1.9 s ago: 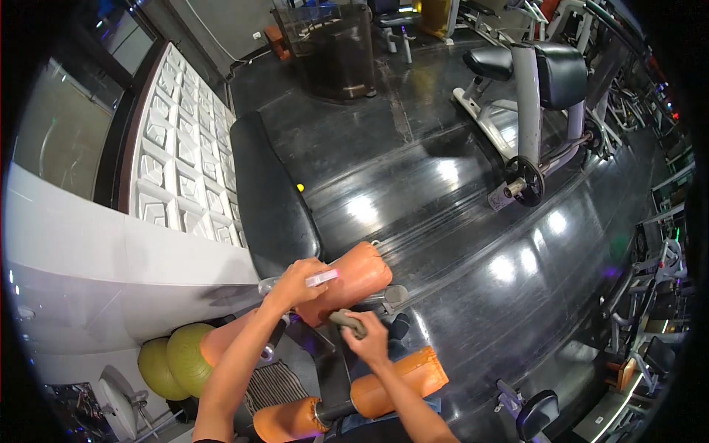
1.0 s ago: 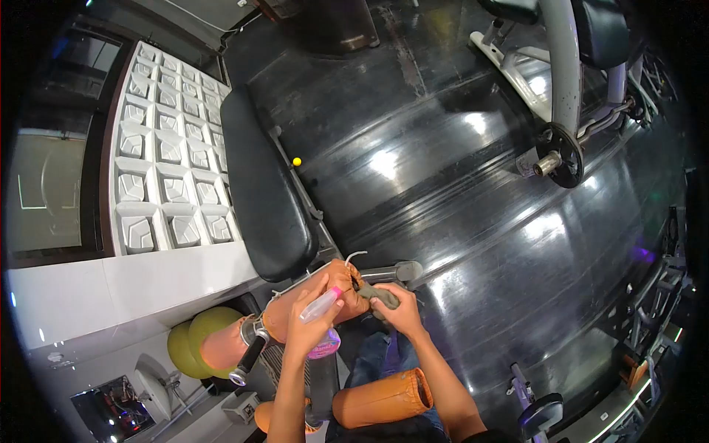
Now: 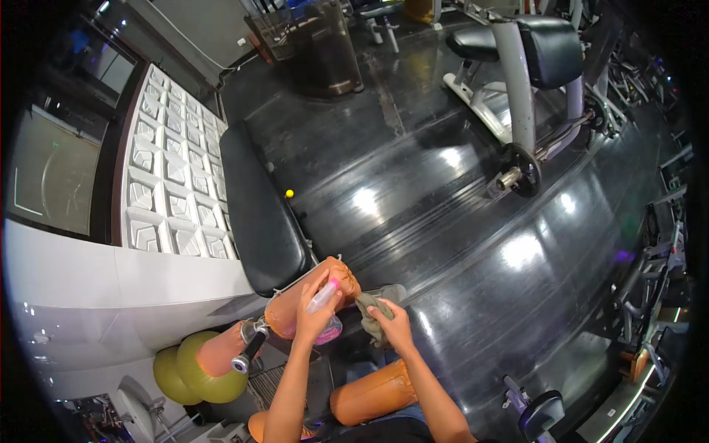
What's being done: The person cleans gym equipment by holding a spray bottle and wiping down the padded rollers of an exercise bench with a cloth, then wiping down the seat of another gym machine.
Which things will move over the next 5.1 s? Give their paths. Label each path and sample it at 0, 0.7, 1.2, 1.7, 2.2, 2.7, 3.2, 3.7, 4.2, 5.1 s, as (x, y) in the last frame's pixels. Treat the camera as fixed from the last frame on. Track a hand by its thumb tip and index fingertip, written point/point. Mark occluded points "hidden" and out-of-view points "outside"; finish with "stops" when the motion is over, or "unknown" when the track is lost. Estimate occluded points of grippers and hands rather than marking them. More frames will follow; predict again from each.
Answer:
clear spray bottle with pink nozzle: (325, 310) (257, 418) (231, 442) outside (209, 380) (203, 362) (210, 360) (205, 362) (199, 362) (207, 356)
olive-grey cloth: (373, 315) (374, 408) (317, 430) (328, 431) (280, 411) (257, 406) (239, 359) (207, 361) (225, 350) (202, 359)
left hand: (341, 290)/(328, 270) (269, 416)/(268, 409) (234, 437)/(236, 436) (233, 438)/(234, 434) (210, 375)/(211, 367) (208, 362)/(210, 357) (215, 360)/(210, 350) (211, 361)/(207, 350) (207, 363)/(208, 353) (211, 345)/(216, 337)
right hand: (369, 306)/(371, 301) (386, 396)/(378, 388) (328, 432)/(312, 414) (330, 437)/(325, 418) (271, 414)/(280, 394) (249, 407)/(262, 392) (240, 365)/(239, 345) (202, 362)/(207, 349) (222, 348)/(222, 337) (203, 364)/(198, 351)

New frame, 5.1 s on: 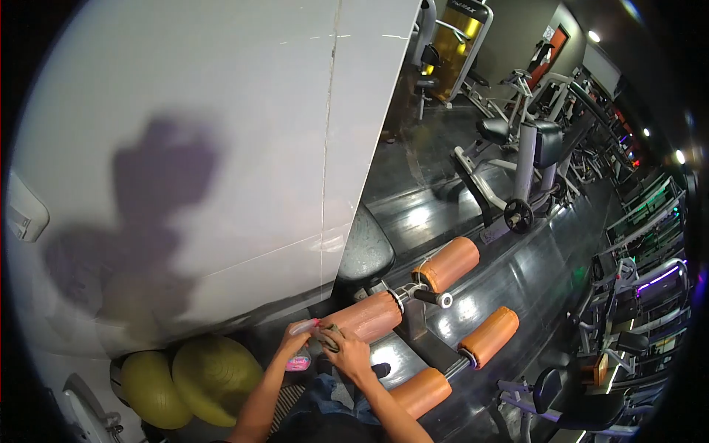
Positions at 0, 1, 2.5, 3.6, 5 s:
olive-grey cloth: (328, 338) (394, 311) (394, 309) (348, 334) (380, 315)
left hand: (316, 328)/(318, 320) (330, 345)/(320, 336) (311, 315)/(308, 317) (324, 339)/(316, 332) (321, 324)/(316, 324)
right hand: (326, 345)/(324, 328) (392, 315)/(397, 302) (391, 312)/(395, 301) (345, 339)/(351, 323) (375, 317)/(383, 303)

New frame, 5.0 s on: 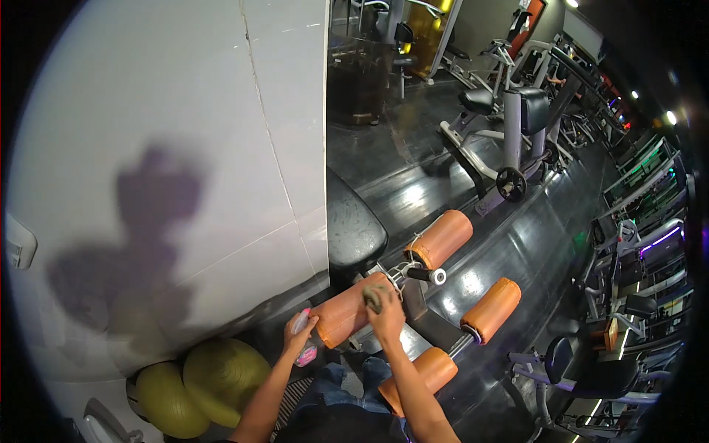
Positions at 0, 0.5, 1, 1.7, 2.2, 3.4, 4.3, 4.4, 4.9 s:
clear spray bottle with pink nozzle: (304, 337) (300, 344) (308, 334) (299, 337) (301, 342) (312, 417) (301, 400) (287, 382) (289, 325)
olive-grey cloth: (374, 298) (338, 321) (349, 318) (350, 315) (397, 292) (406, 392) (367, 403) (349, 396) (323, 340)
left hand: (316, 313)/(313, 314) (313, 308)/(312, 312) (327, 331)/(318, 322) (319, 313)/(317, 315) (315, 309)/(317, 312) (324, 399)/(320, 402) (316, 379)/(312, 374) (304, 361)/(300, 356) (324, 319)/(307, 313)
right hand: (369, 301)/(376, 286) (342, 329)/(335, 310) (346, 324)/(348, 305) (349, 322)/(350, 304) (394, 298)/(399, 282) (404, 387)/(404, 377) (364, 406)/(372, 394) (345, 399)/(354, 386) (318, 347)/(326, 341)

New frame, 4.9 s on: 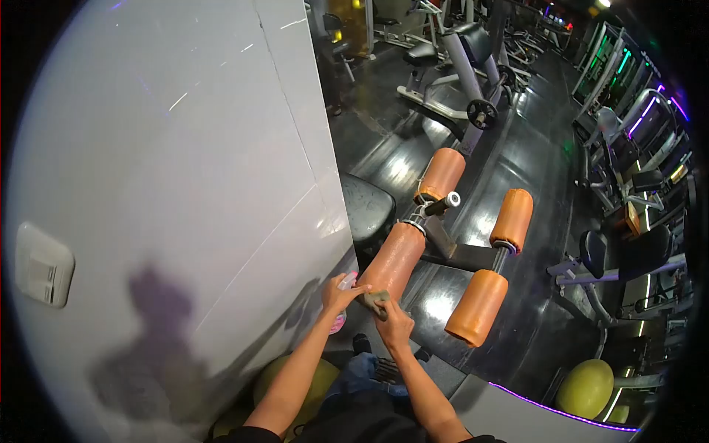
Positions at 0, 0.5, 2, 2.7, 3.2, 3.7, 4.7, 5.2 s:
clear spray bottle with pink nozzle: (340, 303) (341, 303) (341, 307) (340, 316) (395, 336) (446, 342) (448, 349) (445, 350)
olive-grey cloth: (377, 302) (390, 318) (382, 310) (431, 344) (486, 321) (506, 280) (491, 300) (506, 285)
left hand: (370, 283)/(352, 287) (369, 283)/(353, 287) (366, 282)/(356, 285) (358, 294)/(352, 300) (422, 327)/(415, 328) (470, 328)/(455, 320) (458, 325)/(448, 327) (455, 322)/(449, 324)
right hand: (375, 311)/(380, 301) (383, 322)/(392, 314) (375, 310)/(386, 307) (427, 338)/(437, 333) (482, 316)/(486, 307) (503, 282)/(503, 270) (488, 306)/(485, 294) (503, 291)/(501, 279)

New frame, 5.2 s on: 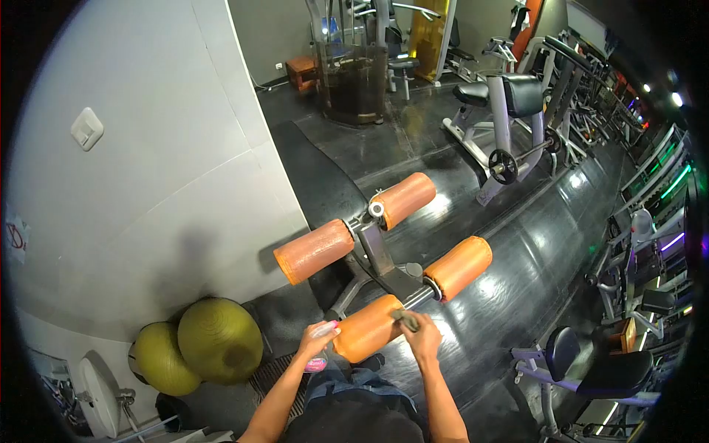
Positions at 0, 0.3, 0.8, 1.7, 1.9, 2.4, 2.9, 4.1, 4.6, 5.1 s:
olive-grey cloth: (405, 320) (370, 338) (398, 329) (403, 305) (361, 329) (394, 315) (398, 327) (349, 347) (383, 333) (401, 323)
left hand: (339, 327)/(337, 327) (339, 324)/(336, 327) (340, 320)/(335, 325) (348, 348)/(335, 333) (348, 349)/(334, 332) (345, 342)/(334, 336) (341, 337)/(329, 333) (334, 335)/(331, 327) (349, 347)/(338, 327) (342, 334)/(333, 335)
right hand: (398, 324)/(403, 311) (364, 344)/(371, 330) (394, 334)/(397, 320) (397, 308)/(402, 295) (358, 333)/(361, 319) (391, 317)/(395, 305) (396, 329)/(397, 317) (346, 356)/(345, 341) (379, 337)/(385, 324) (397, 323)/(403, 311)

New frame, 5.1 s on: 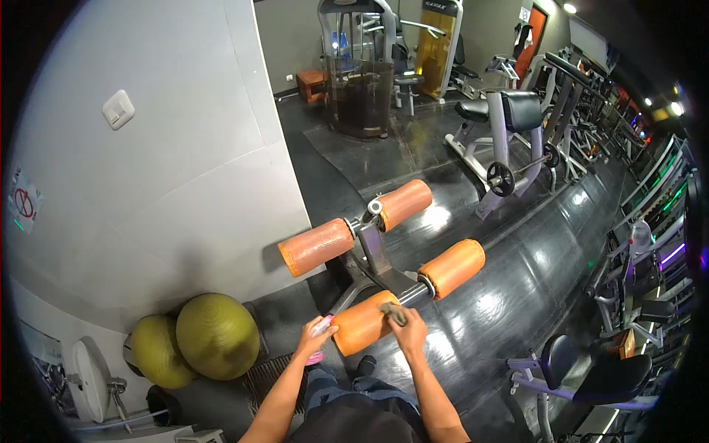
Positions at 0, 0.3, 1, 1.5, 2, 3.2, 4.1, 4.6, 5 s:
clear spray bottle with pink nozzle: (317, 339) (318, 340) (318, 336) (321, 339) (313, 341) (291, 323) (262, 335) stops
olive-grey cloth: (394, 315) (353, 332) (368, 327) (407, 315) (352, 343) (317, 350) (322, 345) (314, 341) (321, 361)
left hand: (338, 325)/(329, 326) (336, 319)/(329, 325) (334, 320)/(330, 316) (341, 336)/(332, 322) (333, 319)/(329, 320) (314, 313)/(311, 313) (283, 330)/(279, 333) stops
right hand: (390, 315)/(396, 303) (353, 336)/(356, 320) (364, 336)/(367, 318) (403, 319)/(409, 304) (353, 351)/(347, 335) (328, 338)/(326, 336) (340, 340)/(340, 338) (331, 331)/(332, 331) (342, 353)/(338, 350)

